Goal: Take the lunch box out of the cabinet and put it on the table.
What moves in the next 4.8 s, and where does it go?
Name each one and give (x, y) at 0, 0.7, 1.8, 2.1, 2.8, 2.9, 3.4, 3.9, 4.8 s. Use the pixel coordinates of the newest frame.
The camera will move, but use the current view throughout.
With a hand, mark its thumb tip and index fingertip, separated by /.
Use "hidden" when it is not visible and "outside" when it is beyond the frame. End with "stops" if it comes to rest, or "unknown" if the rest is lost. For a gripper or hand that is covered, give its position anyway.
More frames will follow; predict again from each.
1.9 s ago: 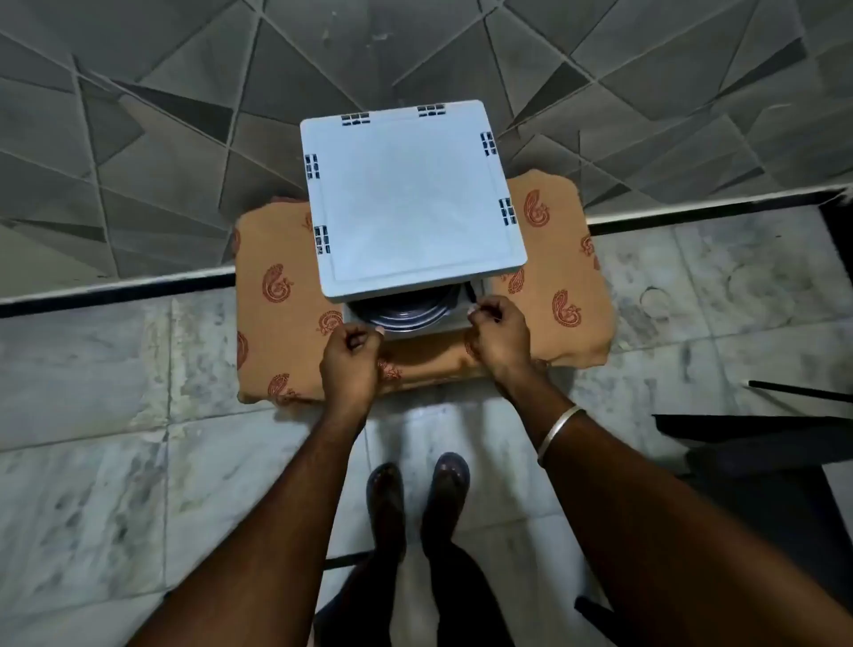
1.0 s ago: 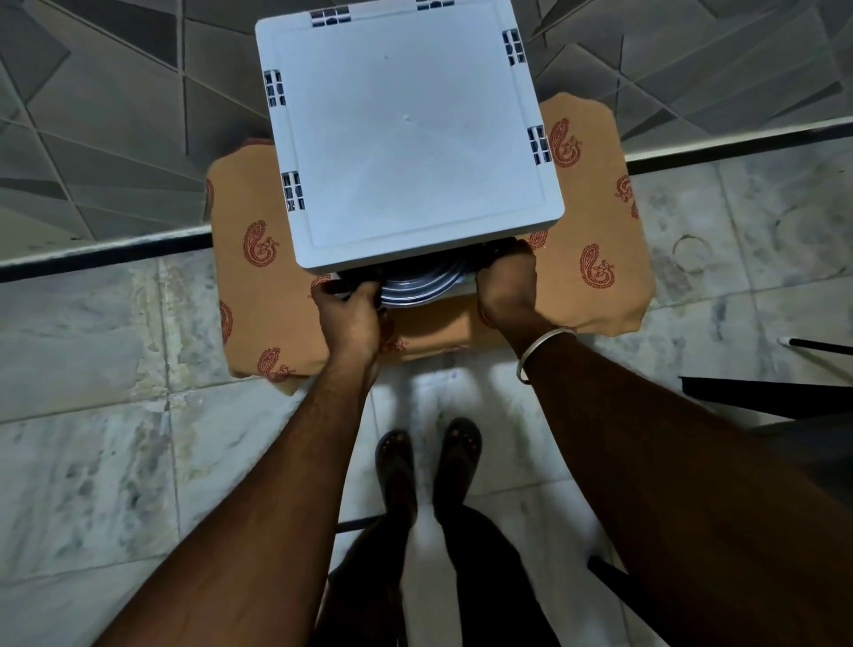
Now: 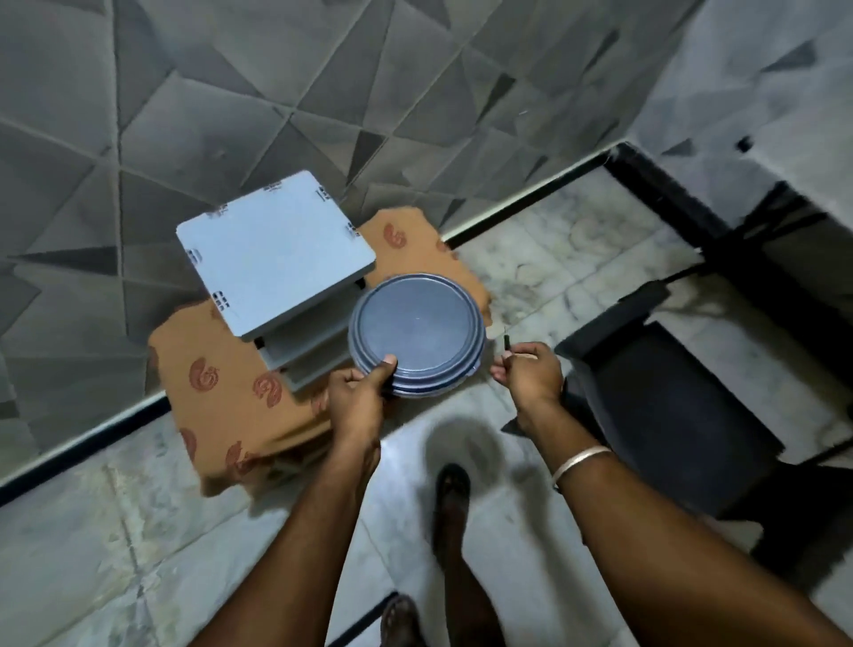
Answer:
large round grey lunch box: (416, 334) outside outside outside outside outside outside outside outside
small black screwdriver: (507, 347) outside outside outside outside outside outside outside outside
left hand: (396, 352)/(375, 373) outside outside outside outside outside outside outside outside
right hand: (513, 364)/(511, 350) outside outside outside outside outside outside outside outside

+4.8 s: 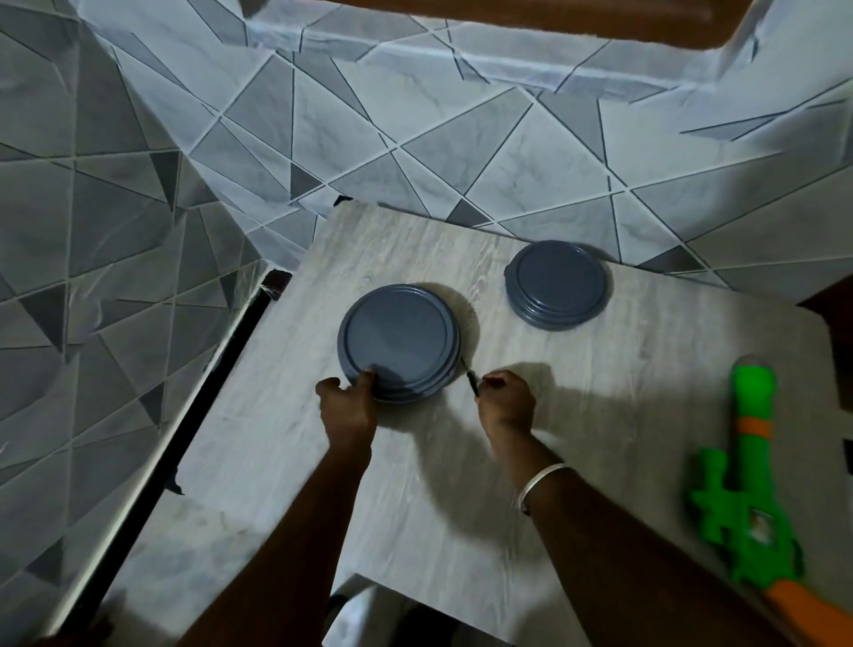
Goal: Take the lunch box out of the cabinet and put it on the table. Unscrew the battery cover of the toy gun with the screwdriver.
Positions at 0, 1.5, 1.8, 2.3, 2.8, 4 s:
small black screwdriver: (472, 380) hidden hidden hidden (453, 426) (453, 426)
green and orange toy gun: (753, 520) (753, 520) (753, 520) (753, 520) (753, 520) (737, 515)
left hand: (371, 364)/(344, 382) (494, 394)/(492, 381) (494, 405)/(492, 394) (503, 504)/(500, 493) (601, 557)/(597, 537) (703, 527)/(682, 509)
right hand: (482, 384)/(478, 382) (530, 409)/(527, 396) (525, 428)/(522, 414) (534, 516)/(526, 507) (678, 594)/(678, 594) outside/(811, 646)

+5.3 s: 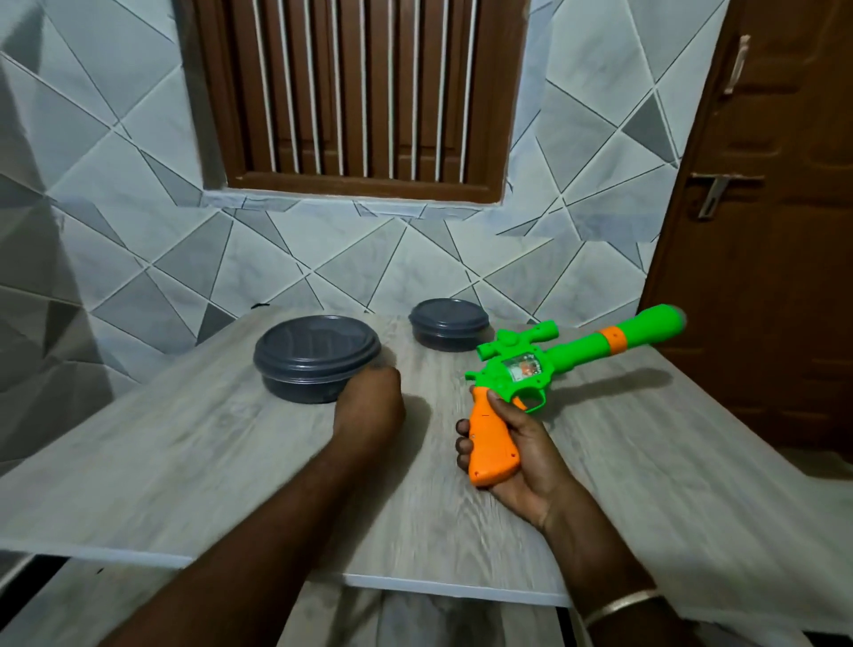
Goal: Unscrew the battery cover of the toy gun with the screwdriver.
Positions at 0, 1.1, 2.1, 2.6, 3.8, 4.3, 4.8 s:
small black screwdriver: hidden hidden (509, 343) (484, 341) (516, 369) stops
green and orange toy gun: (530, 367) (539, 368) (587, 345) (577, 347) (584, 355) (584, 359) (575, 356)
orange battery cover: (490, 444) (495, 438) (541, 406) (536, 413) stops
left hand: (385, 389)/(391, 395) (383, 388)/(387, 391) (514, 350)/(509, 341) (489, 344)/(488, 342) (524, 379)/(512, 365) (527, 376)/(525, 361) (527, 373)/(518, 365)
right hand: (482, 393)/(462, 401) (496, 395)/(473, 395) (551, 367)/(524, 364) (532, 380)/(516, 374) (529, 386)/(522, 377) stops

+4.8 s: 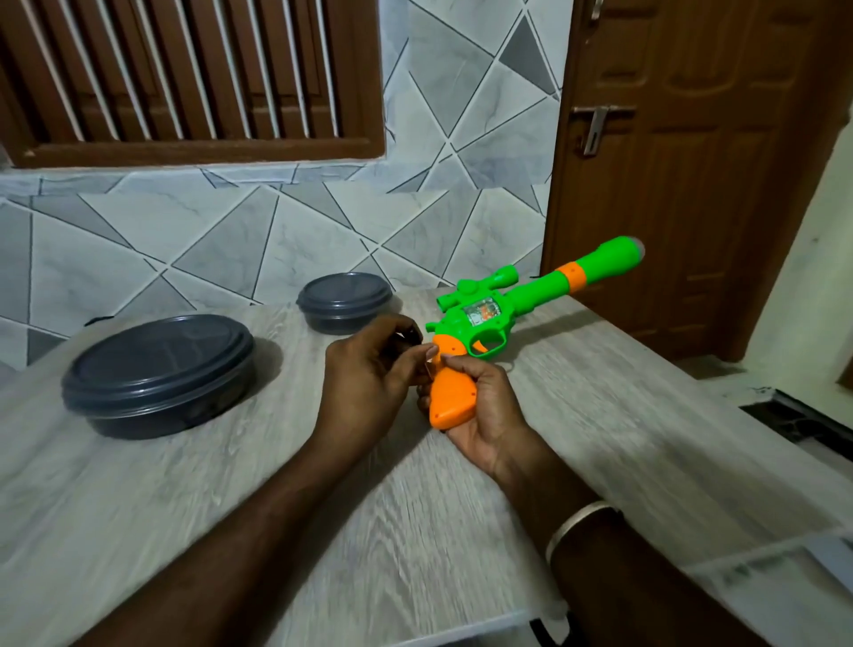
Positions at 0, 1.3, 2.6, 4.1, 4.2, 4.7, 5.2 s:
small black screwdriver: (416, 350) (429, 338) (426, 337) (428, 334) (426, 333) (400, 329) (381, 365)
left hand: (430, 346)/(418, 339) (435, 341)/(436, 309) (430, 342)/(433, 300) (437, 345)/(437, 297) (432, 343)/(435, 302) (405, 333)/(399, 305) (387, 349)/(375, 335)

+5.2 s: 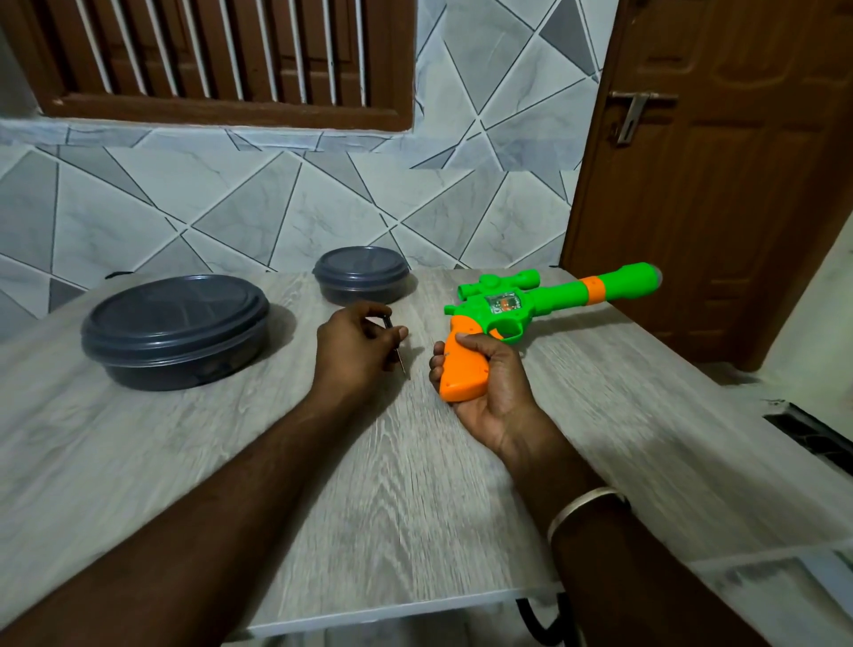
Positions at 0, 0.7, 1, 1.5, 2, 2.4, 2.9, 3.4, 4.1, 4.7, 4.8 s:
small black screwdriver: (393, 339) (395, 345) hidden hidden hidden hidden hidden hidden (404, 374) hidden hidden
green and orange toy gun: (509, 304) (511, 307) (510, 300) (416, 235) (423, 240) (508, 259) (525, 281) (527, 286) (546, 296) stops
orange battery cover: (462, 368) (462, 374) (462, 365) (469, 361) (476, 358) (481, 355) (489, 367) (491, 368) (502, 369) stops
left hand: (401, 324)/(390, 308) (409, 340)/(396, 327) (412, 326)/(412, 331) (447, 327)/(473, 324) (450, 373)/(467, 350) (425, 357)/(436, 333) (452, 370)/(460, 372) (444, 364)/(456, 351) (347, 314)/(359, 294) (523, 360)/(478, 357) (522, 361)/(478, 357)
right hand: (448, 341)/(440, 339) (439, 352)/(439, 342) (463, 324)/(444, 329) (446, 308)/(457, 277) (427, 312)/(431, 311) (477, 309)/(465, 317) (491, 324)/(476, 334) (491, 324)/(472, 335) (508, 328)/(486, 335) (506, 330)/(474, 334) (507, 326)/(471, 329)

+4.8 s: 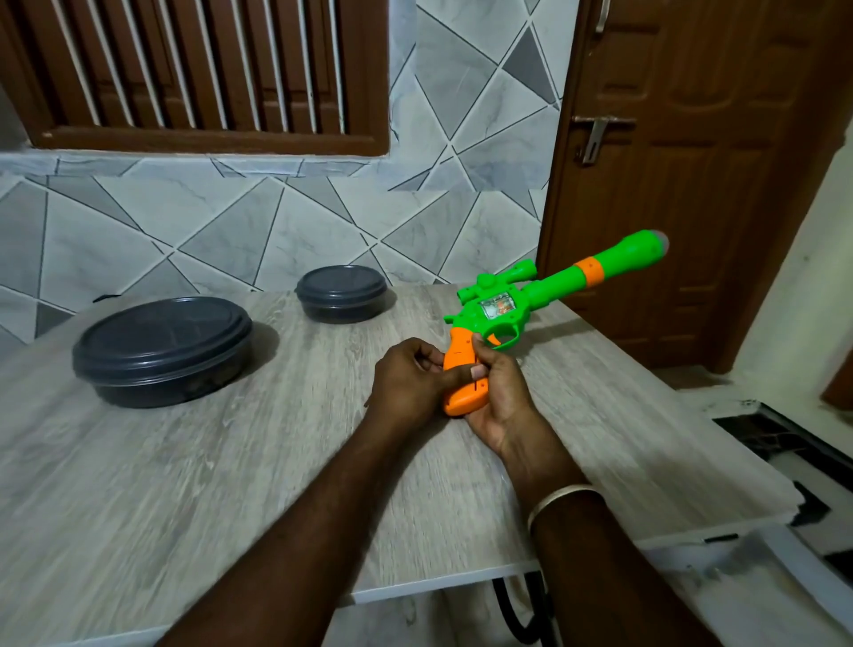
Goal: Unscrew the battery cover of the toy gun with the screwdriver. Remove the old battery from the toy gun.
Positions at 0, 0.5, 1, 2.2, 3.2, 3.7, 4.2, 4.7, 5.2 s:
small black screwdriver: hidden hidden hidden (390, 374) (436, 322) (453, 340) (427, 333) (420, 324) hidden
green and orange toy gun: (505, 306) (511, 314) (526, 320) (525, 319) (509, 315) (506, 313) (494, 311) (497, 309) (512, 305)
orange battery cover: (464, 378) (405, 344) (441, 343) (439, 361) (439, 361) hidden hidden hidden hidden
left hand: (483, 369)/(445, 367) (412, 335)/(398, 340) (439, 354)/(442, 356) (402, 379)/(373, 383) (443, 330)/(437, 321) (455, 347)/(457, 339) (434, 335)/(438, 342) (426, 325)/(431, 326) (448, 343)/(457, 365)
right hand: (471, 337)/(440, 341) (477, 336)/(455, 349) (487, 337)/(461, 343) (476, 342)/(457, 348) (479, 345)/(453, 356) (474, 346)/(455, 347) (467, 348)/(441, 364) (463, 349)/(441, 361) (476, 341)/(455, 345)

